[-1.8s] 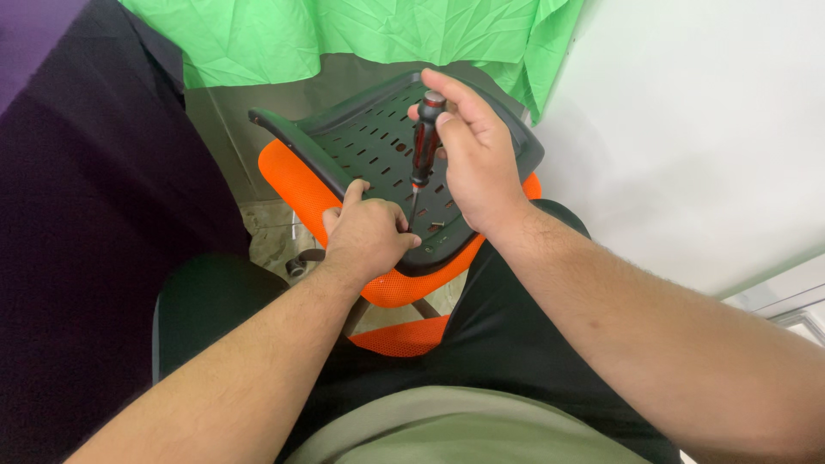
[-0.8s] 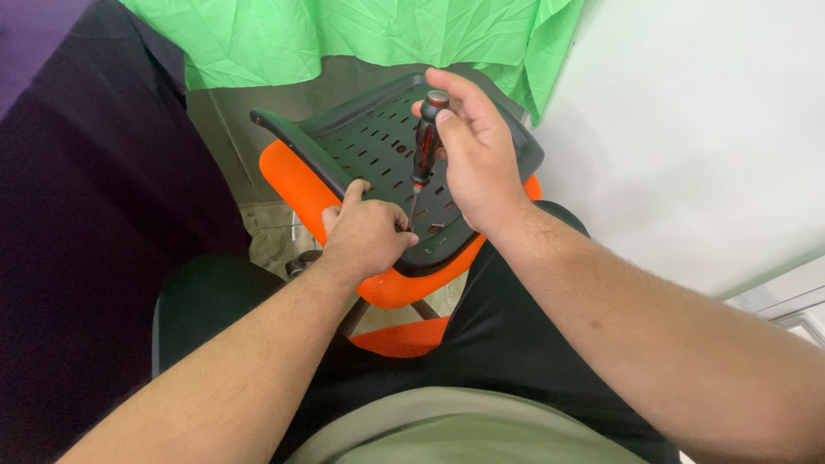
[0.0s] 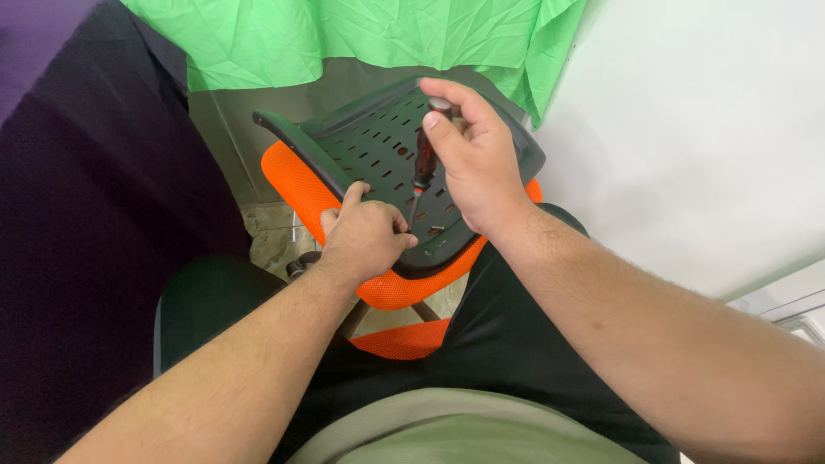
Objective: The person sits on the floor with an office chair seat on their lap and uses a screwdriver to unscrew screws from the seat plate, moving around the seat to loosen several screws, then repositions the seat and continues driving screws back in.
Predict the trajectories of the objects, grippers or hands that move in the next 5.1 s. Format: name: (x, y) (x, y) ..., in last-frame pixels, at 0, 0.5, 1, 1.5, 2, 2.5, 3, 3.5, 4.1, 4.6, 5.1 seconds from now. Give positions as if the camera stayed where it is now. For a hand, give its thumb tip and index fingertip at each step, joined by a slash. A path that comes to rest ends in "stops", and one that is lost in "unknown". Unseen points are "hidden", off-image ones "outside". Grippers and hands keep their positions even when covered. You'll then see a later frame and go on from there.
left hand: (413, 249)/(402, 241) (412, 252)/(402, 240) (417, 246)/(399, 238) (414, 246)/(407, 236) (413, 246)/(410, 236) (420, 246)/(404, 237) (416, 246)/(408, 237) stops
right hand: (428, 117)/(420, 83) (424, 117)/(428, 72) (434, 119)/(419, 83) (436, 115)/(427, 75) (429, 114)/(426, 70) (427, 118)/(428, 71) (425, 125)/(419, 75) (438, 117)/(428, 74) (442, 118)/(429, 74) (450, 112)/(434, 71) (427, 118)/(428, 74)

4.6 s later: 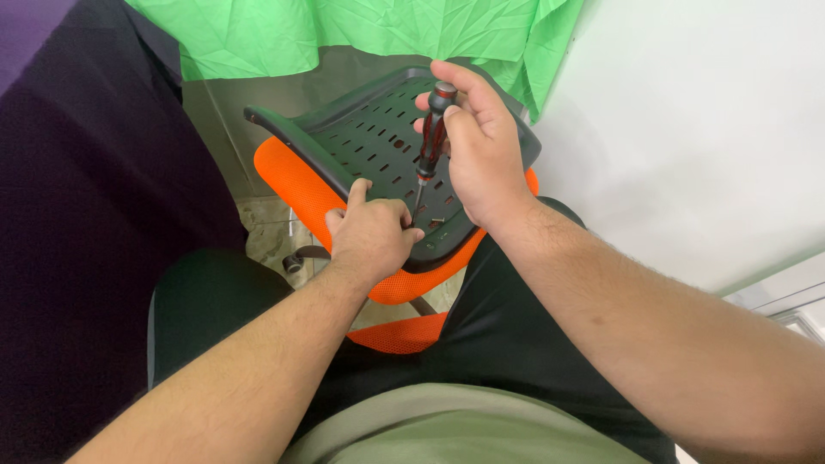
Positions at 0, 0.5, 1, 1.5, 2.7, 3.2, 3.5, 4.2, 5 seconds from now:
right hand: (451, 110)/(435, 68) (428, 116)/(429, 71) (454, 108)/(436, 70) (445, 118)/(435, 65) (443, 115)/(434, 69) (448, 113)/(441, 65) stops

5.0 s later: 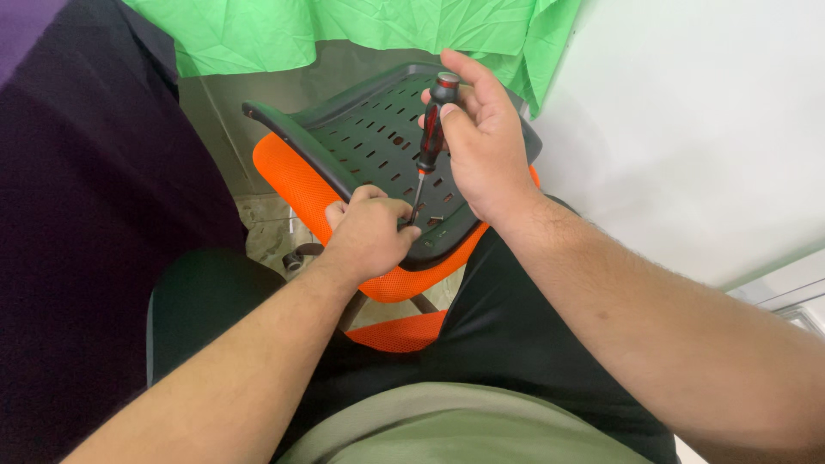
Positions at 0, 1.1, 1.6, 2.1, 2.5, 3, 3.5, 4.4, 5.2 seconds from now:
red and black screwdriver: (432, 133) (431, 138) (430, 138) (427, 140) (426, 136) (430, 129) (438, 156) (422, 177) (363, 189)
left hand: (415, 236)/(410, 221) (417, 236)/(411, 230) (419, 239)/(410, 234) (422, 245)/(411, 231) (423, 237)/(409, 231) (421, 223)/(403, 221) (406, 219)/(411, 220) (431, 219)/(407, 193) (402, 193)/(387, 183)
right hand: (448, 111)/(445, 58) (434, 117)/(440, 59) (446, 115)/(439, 62) (428, 115)/(429, 66) (441, 113)/(431, 64) (431, 99)/(435, 55) (431, 135)/(432, 97) (418, 167)/(413, 132) (437, 216)/(437, 214)

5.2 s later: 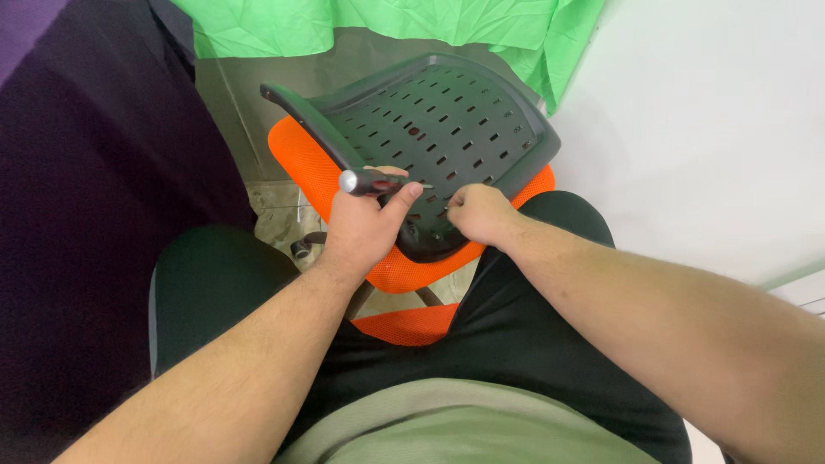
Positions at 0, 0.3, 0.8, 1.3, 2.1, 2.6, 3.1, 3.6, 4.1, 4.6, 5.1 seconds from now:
red and black screwdriver: (380, 184) (375, 185) (360, 182) (360, 185) (376, 189) (374, 189) (374, 187) (391, 185) (460, 134) (466, 146) (465, 145)
small metal screw: (447, 209) (446, 214) (421, 209) (418, 213) (414, 212) hidden hidden hidden (412, 217) stops
left hand: (420, 190)/(404, 179) (413, 190)/(400, 183) (399, 173)/(386, 168) (393, 182)/(386, 184) (411, 190)/(393, 191) (411, 187)/(389, 189) (411, 190)/(393, 193) (413, 196)/(399, 188) (414, 232)/(409, 224) (407, 231)/(411, 226) (407, 232)/(412, 224)
right hand: (453, 214)/(453, 211) (454, 230)/(444, 217) (430, 216)/(425, 205) (425, 216)/(419, 211) (416, 215)/(421, 223) (411, 207)/(416, 210) (419, 218)/(424, 214) (416, 209)/(401, 167) (460, 135)/(480, 92) (464, 147)/(496, 82) (463, 147)/(493, 90)

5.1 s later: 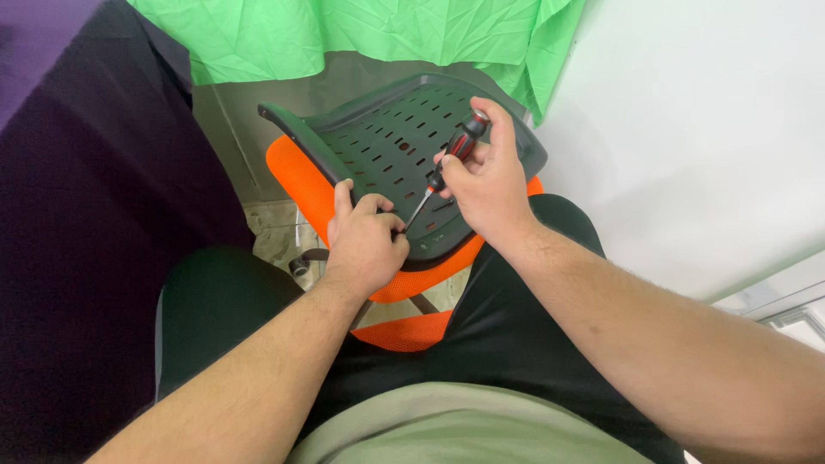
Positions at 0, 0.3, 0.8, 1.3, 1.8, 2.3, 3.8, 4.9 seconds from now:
red and black screwdriver: (451, 157) (443, 157) (431, 162) (423, 161) (417, 164) (420, 168) (409, 164) (418, 159)
right hand: (449, 159)/(477, 103) (450, 145)/(460, 96) (440, 141)/(431, 85) (429, 138)/(421, 88) (410, 152)/(409, 114) (421, 154)/(410, 128) (411, 146)/(395, 102) (428, 124)/(406, 94)

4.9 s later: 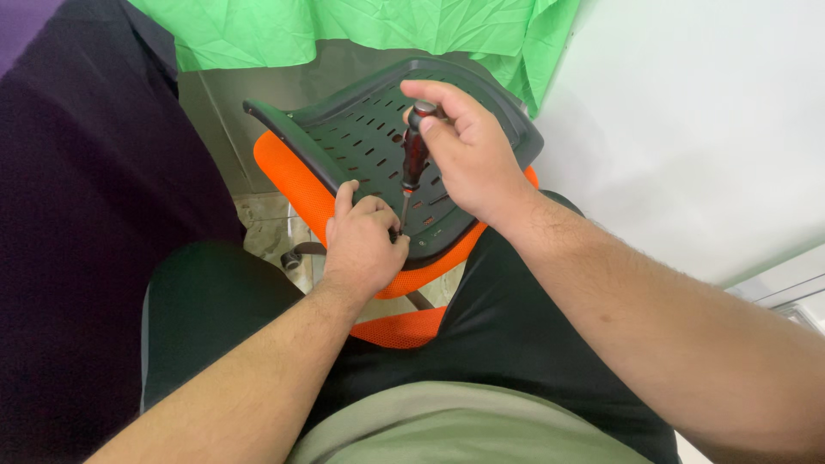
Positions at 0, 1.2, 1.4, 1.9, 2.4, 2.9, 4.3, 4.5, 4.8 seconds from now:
right hand: (425, 119)/(403, 88) (431, 121)/(412, 84) (415, 134)/(411, 98) (409, 140)/(417, 107) (412, 130)/(401, 91) (420, 142)/(403, 98) (412, 142)/(398, 98) (415, 144)/(411, 92) (411, 148)/(401, 114)

